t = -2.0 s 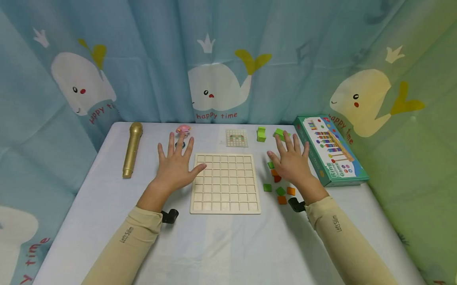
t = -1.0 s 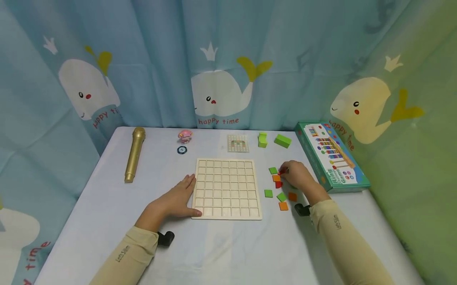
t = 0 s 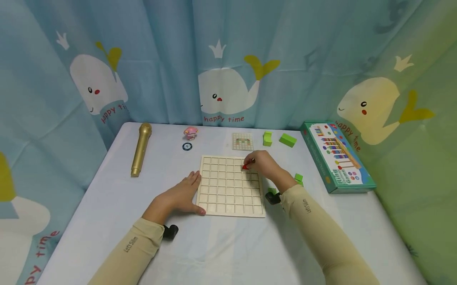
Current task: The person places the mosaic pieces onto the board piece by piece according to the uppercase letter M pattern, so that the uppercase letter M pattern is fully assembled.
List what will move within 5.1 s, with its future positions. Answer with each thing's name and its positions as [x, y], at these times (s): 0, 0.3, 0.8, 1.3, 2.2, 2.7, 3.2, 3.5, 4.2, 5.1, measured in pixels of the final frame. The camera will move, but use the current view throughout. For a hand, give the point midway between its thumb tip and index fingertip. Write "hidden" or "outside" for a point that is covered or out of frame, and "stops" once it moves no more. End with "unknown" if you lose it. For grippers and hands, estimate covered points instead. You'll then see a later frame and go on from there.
red quarter-circle mosaic piece: [245, 167] [230, 170] [216, 172] [213, 174] stops
green square mosaic piece: [277, 169] [277, 169] [277, 169] [277, 169] [277, 169] [277, 169] [278, 168] [277, 168] [257, 165] [226, 171]
right hand: [254, 166] [239, 169] [226, 171] [221, 174] [260, 164] [281, 166] [287, 170] [287, 168] [266, 164] [237, 169]

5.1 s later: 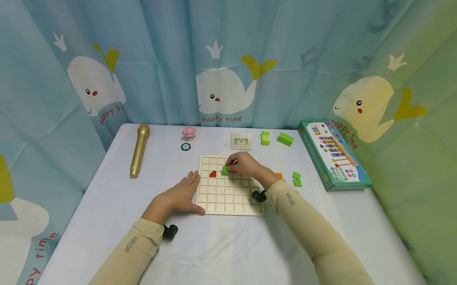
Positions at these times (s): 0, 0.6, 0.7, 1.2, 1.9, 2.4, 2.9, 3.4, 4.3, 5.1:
right hand: [235, 169] [230, 173] [229, 173] [229, 173] [244, 171] [261, 169] [274, 169] [283, 173] [286, 176] [282, 171]

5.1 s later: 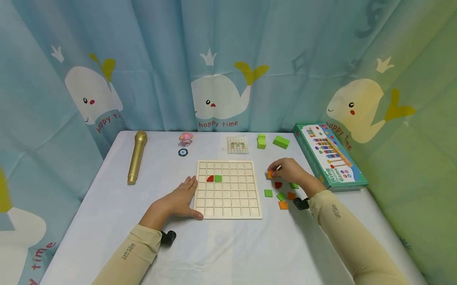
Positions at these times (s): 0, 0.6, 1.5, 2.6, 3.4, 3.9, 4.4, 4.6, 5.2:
orange square mosaic piece: [270, 174] [258, 172] [240, 173] [226, 178] stops
right hand: [278, 173] [266, 170] [247, 171] [234, 176] [237, 176] [253, 172] [270, 171] [277, 171] [293, 173]

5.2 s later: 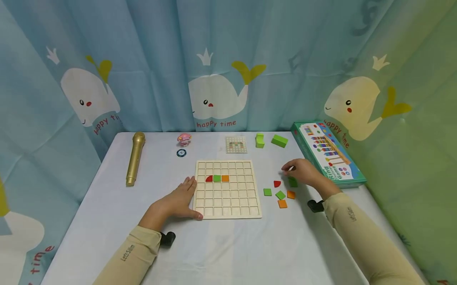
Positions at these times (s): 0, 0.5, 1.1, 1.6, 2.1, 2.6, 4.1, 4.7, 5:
green square mosaic piece: [291, 178] [291, 178] [291, 175] [290, 175] [282, 174] [273, 173] [243, 174] [235, 176] [233, 177]
right hand: [292, 172] [298, 174] [299, 175] [299, 175] [292, 172] [282, 171] [253, 171] [243, 174] [242, 175]

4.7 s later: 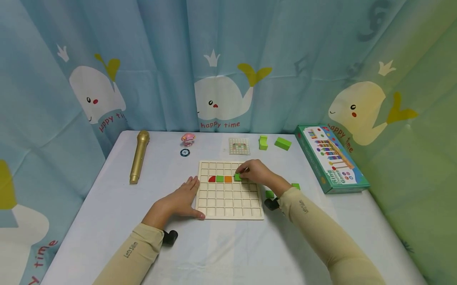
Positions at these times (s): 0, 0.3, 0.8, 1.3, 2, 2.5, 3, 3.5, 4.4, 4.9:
red quarter-circle mosaic piece: [280, 186] [280, 186] [280, 186] [280, 186] [280, 186] [280, 186] [280, 186] [278, 185] [269, 180] [258, 179]
right hand: [246, 175] [245, 176] [244, 178] [252, 175] [273, 178] [284, 181] [287, 186] [287, 185] [277, 179] [266, 177]

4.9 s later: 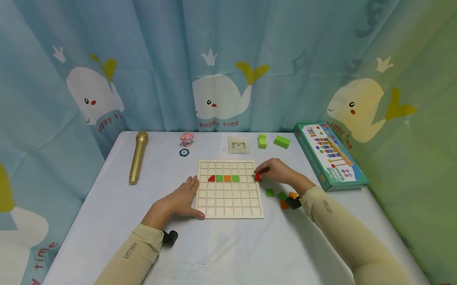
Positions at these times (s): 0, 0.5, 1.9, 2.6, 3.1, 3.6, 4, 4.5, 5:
red quarter-circle mosaic piece: [258, 177] [250, 177] [243, 178] stops
right hand: [266, 175] [257, 175] [251, 176] [266, 182] [275, 189] [278, 192] [279, 194] [280, 192] [273, 186]

